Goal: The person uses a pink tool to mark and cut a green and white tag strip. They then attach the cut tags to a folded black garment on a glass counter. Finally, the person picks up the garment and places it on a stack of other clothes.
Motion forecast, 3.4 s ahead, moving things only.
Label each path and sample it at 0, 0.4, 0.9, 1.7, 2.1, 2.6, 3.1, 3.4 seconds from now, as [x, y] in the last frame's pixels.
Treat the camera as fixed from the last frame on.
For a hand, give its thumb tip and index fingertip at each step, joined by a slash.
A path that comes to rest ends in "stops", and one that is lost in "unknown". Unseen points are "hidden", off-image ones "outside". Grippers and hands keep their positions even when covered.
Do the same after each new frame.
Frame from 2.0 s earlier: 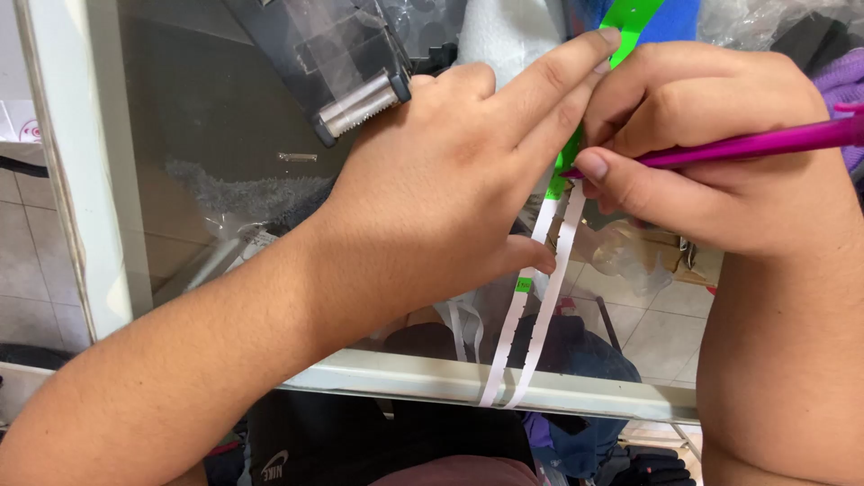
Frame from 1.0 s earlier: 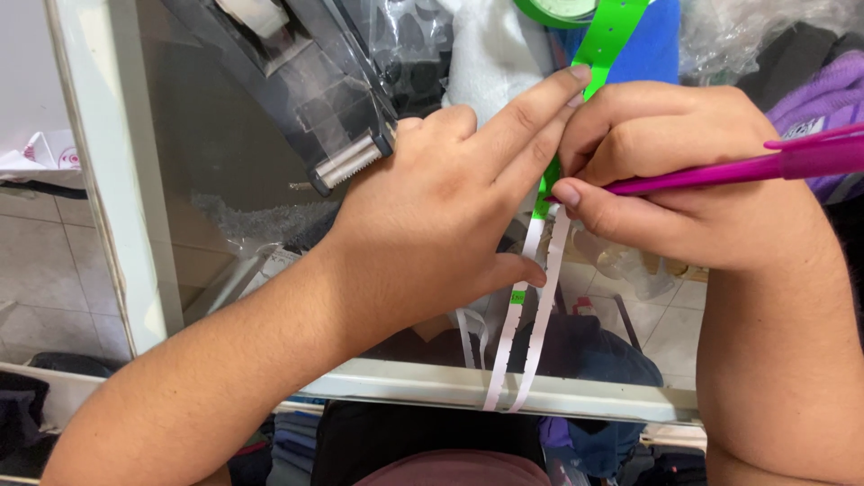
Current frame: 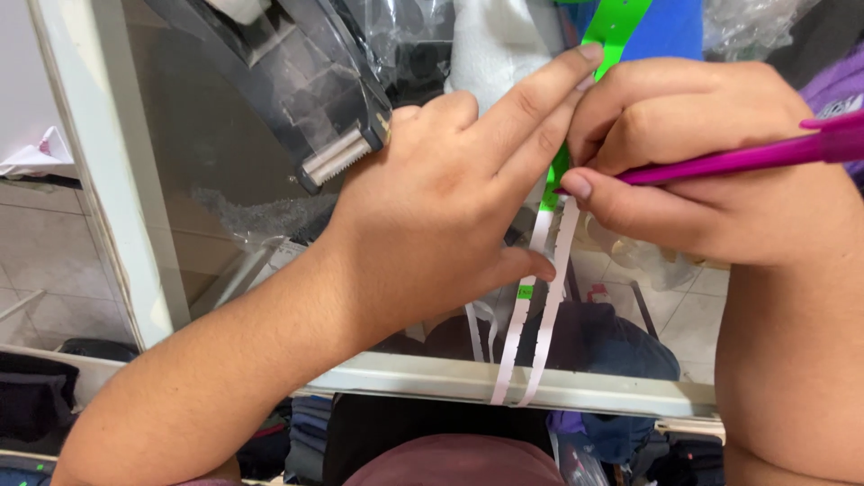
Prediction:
pink pen: [729, 161] [743, 162] [770, 164] [756, 166] [737, 170] [736, 175] stops

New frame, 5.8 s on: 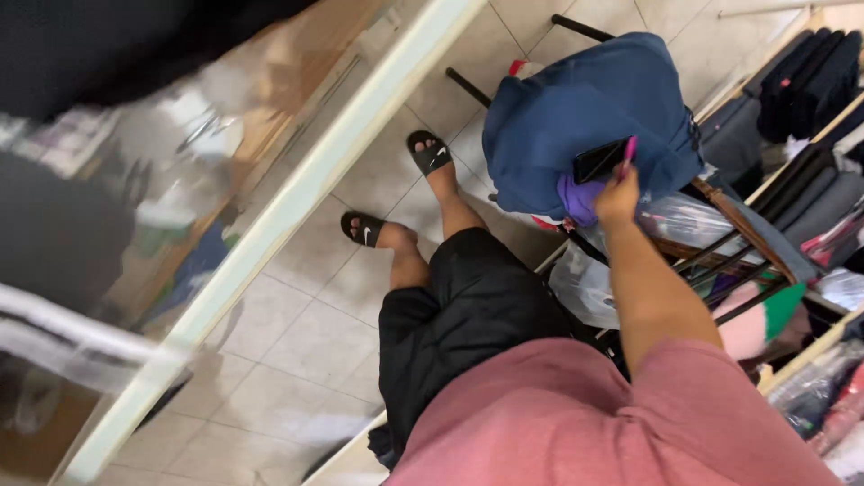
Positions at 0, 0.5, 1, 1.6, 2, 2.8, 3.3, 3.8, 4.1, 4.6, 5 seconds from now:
pink pen: [628, 155] [590, 161] [493, 233] hidden outside outside outside outside outside outside outside
right hand: [617, 173]/[615, 167] [583, 179]/[600, 161] [458, 222]/[445, 223] outside outside outside outside outside outside outside outside

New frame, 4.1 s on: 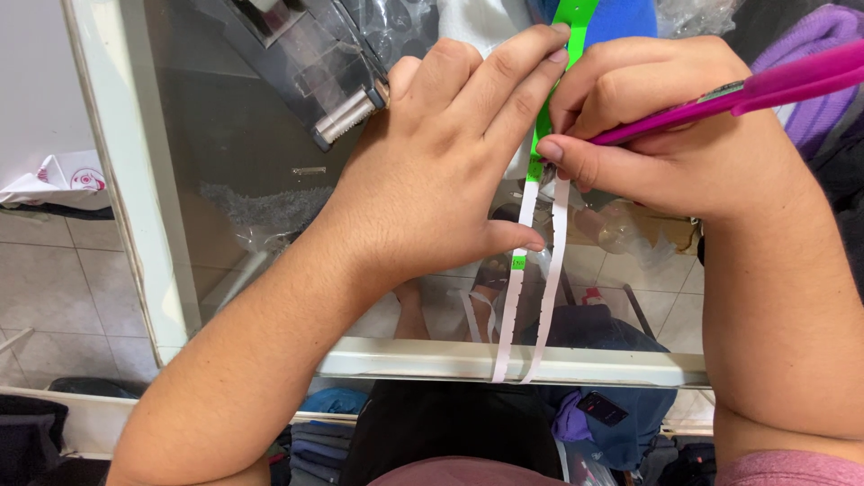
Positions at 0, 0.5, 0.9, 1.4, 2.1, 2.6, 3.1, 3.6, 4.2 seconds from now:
pink pen: [705, 105] [705, 109] [703, 104] [701, 104] [706, 97] [718, 53] [616, 47] [632, 57] [672, 57]
green label roll with white backing strip: [541, 135] [542, 134] [541, 134] [540, 134] [542, 134] [547, 130] [539, 122] [549, 120] [563, 125]
left hand: [537, 265]/[561, 53] [538, 265]/[560, 53] [536, 264]/[560, 55] [536, 264]/[558, 56] [539, 264]/[560, 54] [535, 258]/[553, 61] [543, 233]/[534, 75] [564, 193]/[544, 111] [576, 178]/[559, 146]
right hand: [534, 146]/[585, 161] [535, 142]/[591, 161] [539, 139]/[596, 160] [541, 135]/[601, 158] [542, 128]/[610, 150] [610, 103]/[626, 109] [548, 182]/[613, 141] [564, 179]/[651, 133] [578, 186]/[655, 127]

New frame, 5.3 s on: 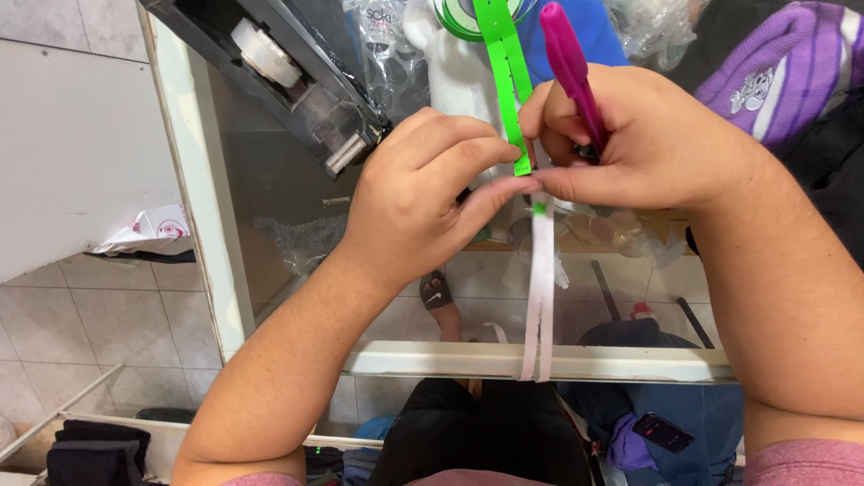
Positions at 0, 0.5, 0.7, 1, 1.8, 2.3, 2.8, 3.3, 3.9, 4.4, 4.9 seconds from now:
pink pen: [578, 84] [576, 102] [571, 93] [575, 117] [561, 107] [598, 36] [568, 57] [545, 124] outside [583, 24] [571, 52]
green label roll with white backing strip: [516, 135] [515, 132] [515, 130] [514, 129] [505, 126] [503, 108] [499, 85] [500, 79] [481, 41] stops
small green tag: [522, 167] [526, 167] [522, 166] [521, 165] [510, 155] [507, 153] [523, 158] [523, 182] [518, 184] [369, 330] [300, 253]
left hand: [534, 183]/[510, 156] [528, 177]/[511, 160] [528, 176]/[509, 163] [522, 174]/[508, 157] [499, 153]/[495, 158] [504, 177]/[496, 163] [536, 192]/[503, 151] [508, 172]/[519, 181] [509, 180]/[505, 183] [356, 326]/[362, 320] [289, 260]/[303, 255]
right hand: [537, 182]/[594, 145] [545, 175]/[592, 145] [541, 173]/[597, 143] [541, 172]/[590, 155] [544, 174]/[543, 170] [532, 131]/[555, 161] [529, 144]/[539, 161] [530, 173]/[548, 179] [616, 13]/[604, 74] [560, 85]/[606, 101] [344, 142]/[371, 132]

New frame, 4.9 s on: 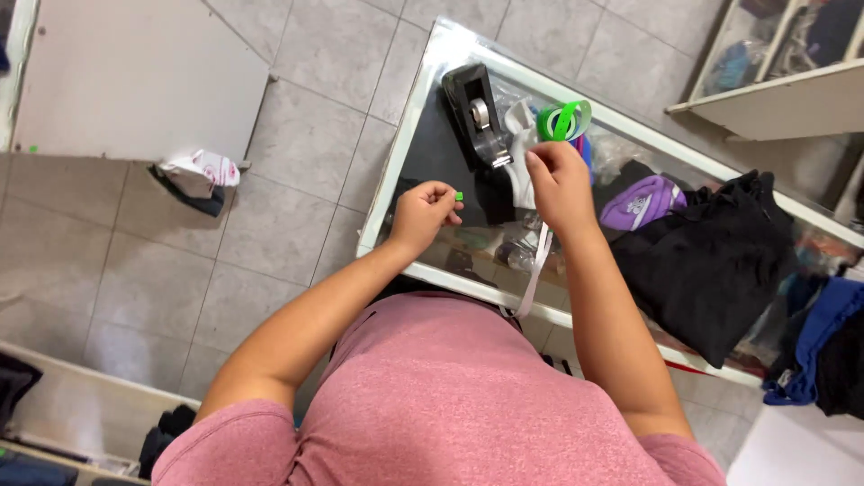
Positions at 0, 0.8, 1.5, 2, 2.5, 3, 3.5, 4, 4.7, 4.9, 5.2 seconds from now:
pink pen: [587, 162] [576, 176] stops
small green tag: [459, 197] [454, 208] [455, 209] [455, 210] [455, 205] [483, 260] [500, 302] [498, 303] [496, 304] [496, 306] [495, 312]
piece of clear tape: hidden hidden [485, 172] [491, 172] [488, 194] [491, 278] [502, 308] hidden hidden hidden hidden
left hand: [453, 198]/[458, 199] [451, 206]/[456, 209] [450, 209]/[456, 211] [451, 207]/[456, 210] [449, 203]/[455, 206] [469, 260]/[479, 255] [484, 300]/[497, 294] [487, 303]/[497, 300] [485, 305]/[495, 302] [484, 309]/[495, 304] [485, 313]/[495, 307]
right hand: [531, 157]/[534, 158] [488, 158]/[490, 162] [492, 173]/[497, 177] [494, 184]/[498, 184] [484, 201]/[489, 199] [500, 286]/[505, 276] [504, 318]/[523, 297] [500, 315]/[517, 301] [496, 316]/[511, 302] stops

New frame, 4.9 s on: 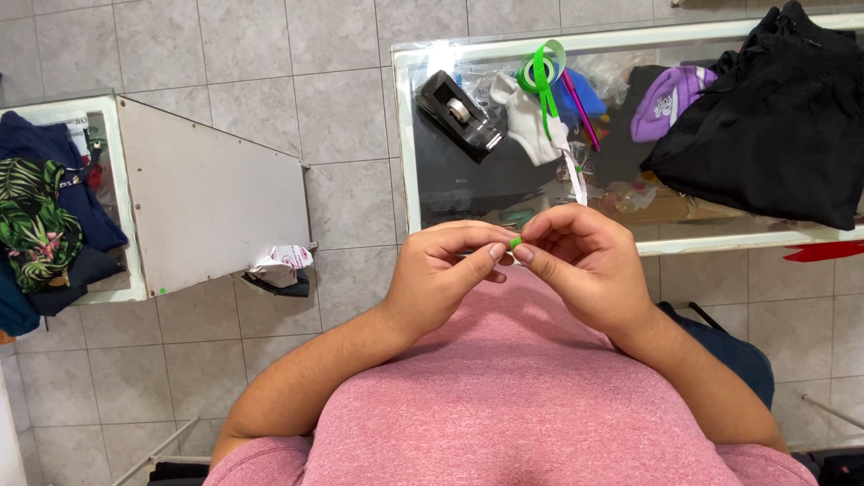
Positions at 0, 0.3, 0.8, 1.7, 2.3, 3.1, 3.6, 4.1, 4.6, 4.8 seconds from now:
small green tag: [514, 243] [515, 248] [531, 256] [759, 288] [789, 243] [789, 207] [801, 177] [760, 190] [781, 190] [782, 191]
left hand: [503, 249]/[511, 241] [503, 251]/[512, 243] [520, 261]/[528, 253] [748, 288]/[753, 281] [764, 204]/[786, 191] [777, 179]/[770, 173] [773, 163]/[765, 158] [747, 187]/[771, 176] [777, 188]/[792, 180] [784, 187]/[792, 181]
right hand: [521, 253]/[530, 236] [518, 258]/[527, 240] [529, 258]/[539, 247] [767, 294]/[767, 294] [793, 245]/[789, 240] [794, 206]/[788, 203] [804, 183]/[802, 180] [763, 194]/[763, 190] [781, 194]/[782, 189] [780, 193]/[779, 190]

